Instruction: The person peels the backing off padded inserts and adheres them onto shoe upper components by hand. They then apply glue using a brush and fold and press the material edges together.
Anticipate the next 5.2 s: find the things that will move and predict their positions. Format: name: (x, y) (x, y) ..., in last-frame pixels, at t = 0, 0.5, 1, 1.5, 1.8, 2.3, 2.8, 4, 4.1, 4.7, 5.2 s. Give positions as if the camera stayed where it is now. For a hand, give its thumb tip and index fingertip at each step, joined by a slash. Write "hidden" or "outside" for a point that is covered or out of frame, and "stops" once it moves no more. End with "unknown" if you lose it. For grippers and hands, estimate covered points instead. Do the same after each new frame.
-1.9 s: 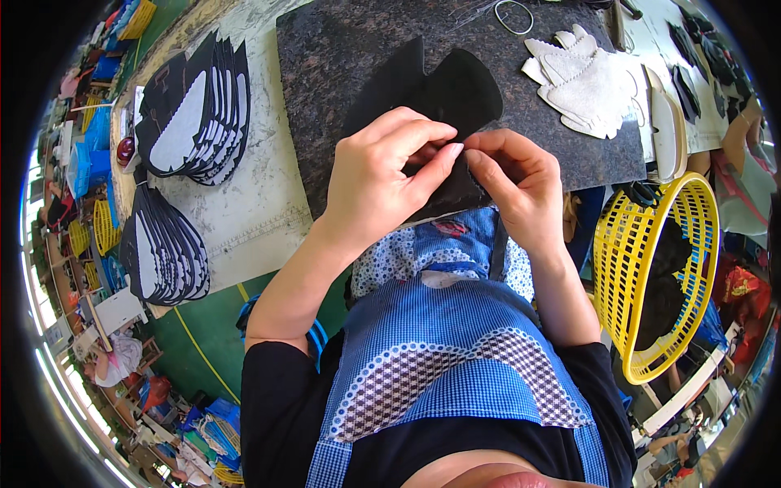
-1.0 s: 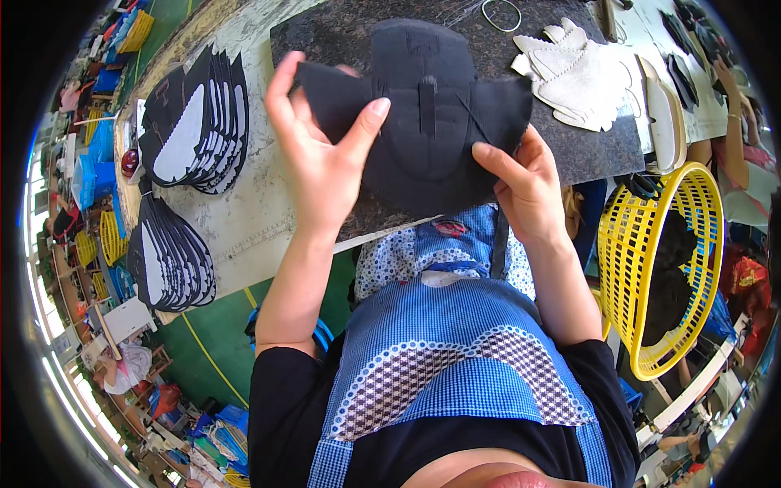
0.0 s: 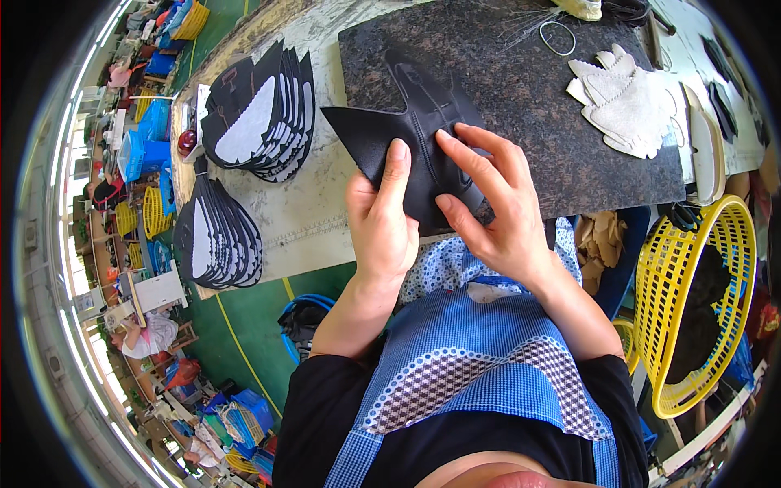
black leather shoe upper: (421, 134) (420, 133) (426, 147) (434, 105) (454, 118) (467, 121) (470, 117) (454, 99) (461, 95) (462, 92) (454, 95)
left hand: (396, 147)/(412, 131) (368, 142)/(400, 123) (365, 136)/(391, 123) (488, 187)/(476, 122) (512, 172)/(489, 143) (466, 126)/(456, 132) (503, 154)/(469, 143) (469, 123)/(451, 133) (475, 121)/(454, 133) (475, 111)/(456, 125) (477, 113)/(458, 128)
right hand: (449, 202)/(446, 139) (449, 201)/(444, 141) (477, 156)/(504, 105) (497, 176)/(488, 149) (532, 153)/(516, 155) (549, 140)/(557, 148) (504, 160)/(510, 145) (524, 95)/(536, 88) (614, 16)/(614, 11) outside (511, 79)/(531, 83)

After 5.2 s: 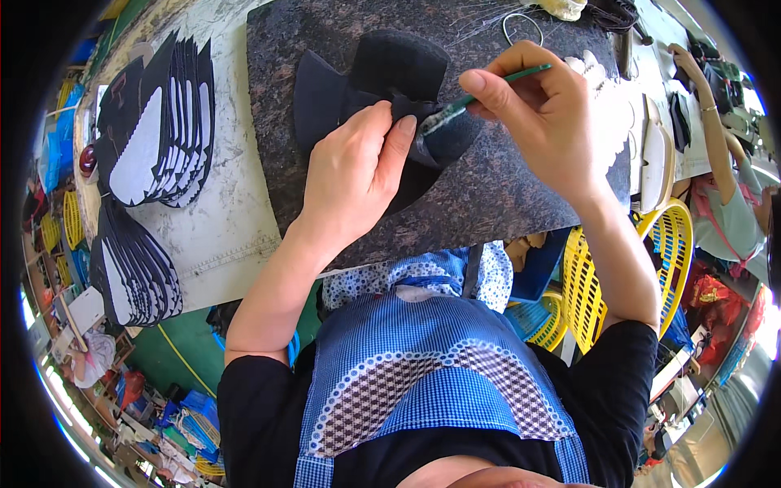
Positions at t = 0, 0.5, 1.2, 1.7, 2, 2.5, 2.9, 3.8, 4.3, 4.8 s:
black leather shoe upper: (384, 100) (384, 100) (384, 108) (388, 101) (390, 104) (388, 113) (384, 116) (395, 111) stops
green-handled glue brush: (478, 95) (485, 128) (477, 109) (487, 125) (590, 68) hidden hidden hidden hidden hidden
left hand: (411, 122)/(385, 138) (412, 131)/(394, 132) (388, 132)/(384, 132) (389, 120)/(381, 131) (389, 122)/(376, 133) (393, 189)/(373, 190) (394, 195)/(410, 158) (387, 199)/(421, 150) (392, 191)/(434, 151) (390, 185)/(417, 155)
right hand: (464, 88)/(485, 90) (469, 107)/(490, 118) (504, 76)/(496, 94) (496, 94)/(502, 111) (622, 40)/(603, 51) (646, 8)/(647, 12) (518, 106)/(516, 139) (490, 125)/(505, 139) (484, 116)/(501, 126) (489, 139)/(500, 122)

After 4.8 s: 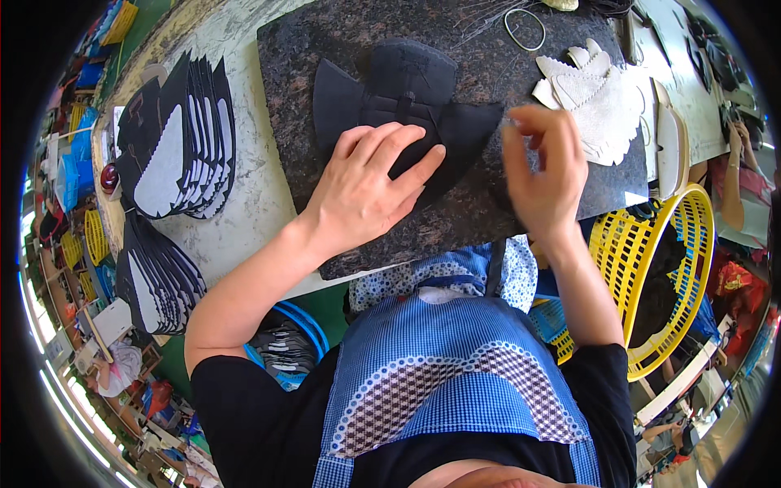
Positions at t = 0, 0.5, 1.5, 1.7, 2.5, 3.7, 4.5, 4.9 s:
black leather shoe upper: (403, 117) (402, 118) (405, 122) (408, 112) (411, 106) (374, 94) (357, 100) (357, 100)
left hand: (410, 189)/(434, 157) (405, 191)/(433, 164) (415, 185)/(418, 146) (449, 180)/(438, 145) (469, 126)/(453, 119) (341, 101)/(350, 93) (328, 169)/(327, 156) (351, 168)/(348, 154)
right hand: (501, 137)/(510, 120) (442, 243)/(452, 158) (460, 196)/(465, 151) (535, 142)/(534, 118) (508, 161)/(508, 139) (597, 150)/(599, 159) (593, 99)/(615, 70) (597, 96)/(609, 77)

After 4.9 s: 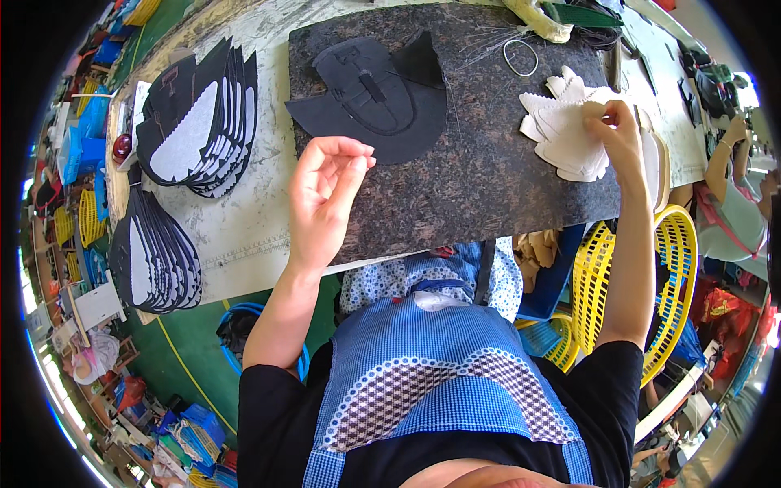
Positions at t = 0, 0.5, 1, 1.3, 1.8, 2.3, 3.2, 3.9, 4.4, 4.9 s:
black leather shoe upper: (376, 100) (369, 97) (369, 85) (359, 90) (353, 96) (351, 99) (354, 97) (356, 91) (381, 74) (379, 89)
left hand: (363, 161)/(361, 149) (427, 81)/(404, 89) (417, 99)/(405, 106) (390, 107)/(375, 117) (391, 136)/(379, 142) (390, 139)/(389, 130) (399, 128)/(396, 123) (394, 117)/(384, 126) (420, 86)/(422, 100) (547, 169)/(560, 121)
right hand: (584, 121)/(596, 105) (516, 128)/(512, 108) (470, 98)/(444, 85) (478, 97)/(460, 83) (427, 116)/(435, 127) (449, 146)/(412, 100) (456, 158)/(422, 101) (472, 129)/(431, 92) (621, 127)/(632, 111) (567, 126)/(594, 109)

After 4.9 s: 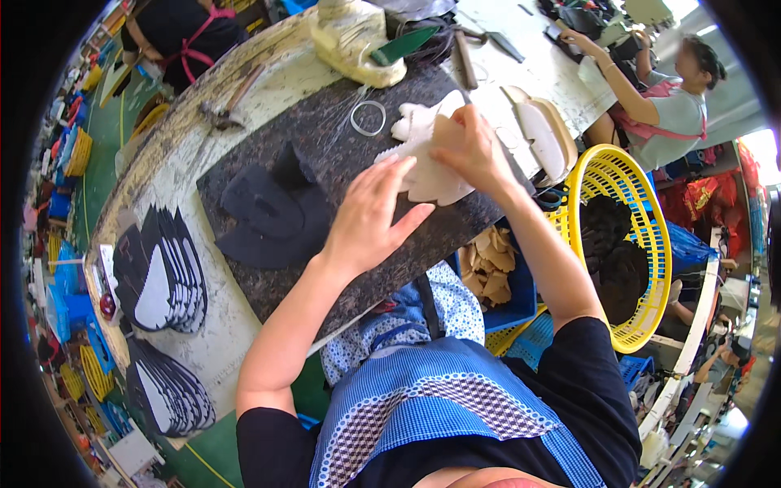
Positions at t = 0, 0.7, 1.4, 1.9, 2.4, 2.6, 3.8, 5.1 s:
white serrated padded insert: (448, 137) (426, 205) (367, 227) (317, 330) (369, 280) (364, 278) (303, 246) (307, 224)
left hand: (422, 203)/(411, 158) (391, 188)/(396, 179) (342, 203)/(350, 213) (318, 312)/(316, 296) (376, 311)/(384, 309) (381, 294)/(381, 299) (275, 264)/(238, 233) (262, 183)/(223, 154)
right hand: (438, 149)/(456, 118) (423, 218)/(425, 186) (413, 178)/(414, 190) (328, 301)/(328, 294) (388, 225)/(370, 241) (387, 219)/(348, 235) (330, 226)/(343, 224) (329, 201)/(350, 193)

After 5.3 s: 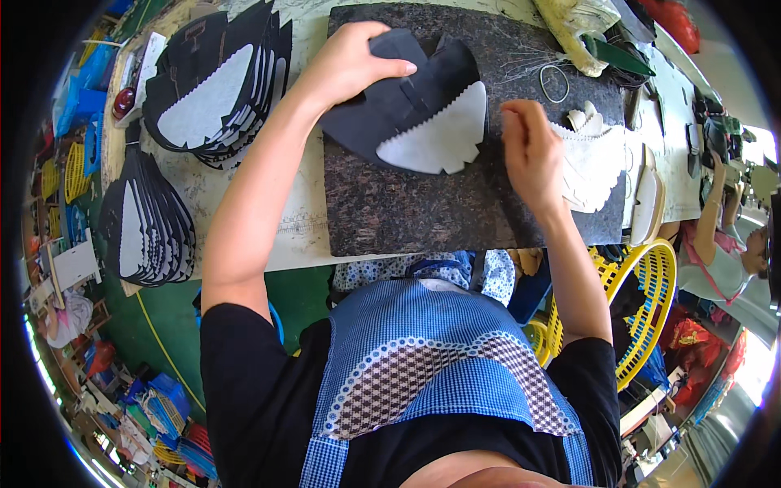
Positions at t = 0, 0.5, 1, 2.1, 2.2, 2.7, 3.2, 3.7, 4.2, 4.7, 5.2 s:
black leather shoe upper: (409, 98) (421, 133) (427, 162) (444, 172) (445, 173) (448, 173) (460, 171) (457, 175) (459, 176) (474, 157) (463, 167)
white serrated padded insert: (439, 137) (459, 97) (445, 114) (452, 124) (452, 124) (454, 130) (472, 129) (467, 136) (470, 139) (508, 112) (496, 132)
left hand: (404, 68)/(391, 37) (406, 161)/(405, 148) (390, 201)/(391, 203) (428, 236)/(427, 226) (432, 235)/(430, 229) (440, 228)/(436, 230) (447, 228)/(443, 230) (443, 221)/(431, 234) (444, 217)/(424, 239) (439, 203)/(443, 196) (422, 191)/(426, 187)
right hand: (504, 117)/(509, 126) (432, 186)/(439, 164) (456, 257)/(466, 264) (447, 227)/(454, 223) (447, 227)/(452, 223) (456, 226)/(457, 224) (464, 232)/(467, 218) (459, 224)/(467, 219) (453, 238)/(463, 206) (468, 209)/(481, 206) (444, 214)/(455, 213)

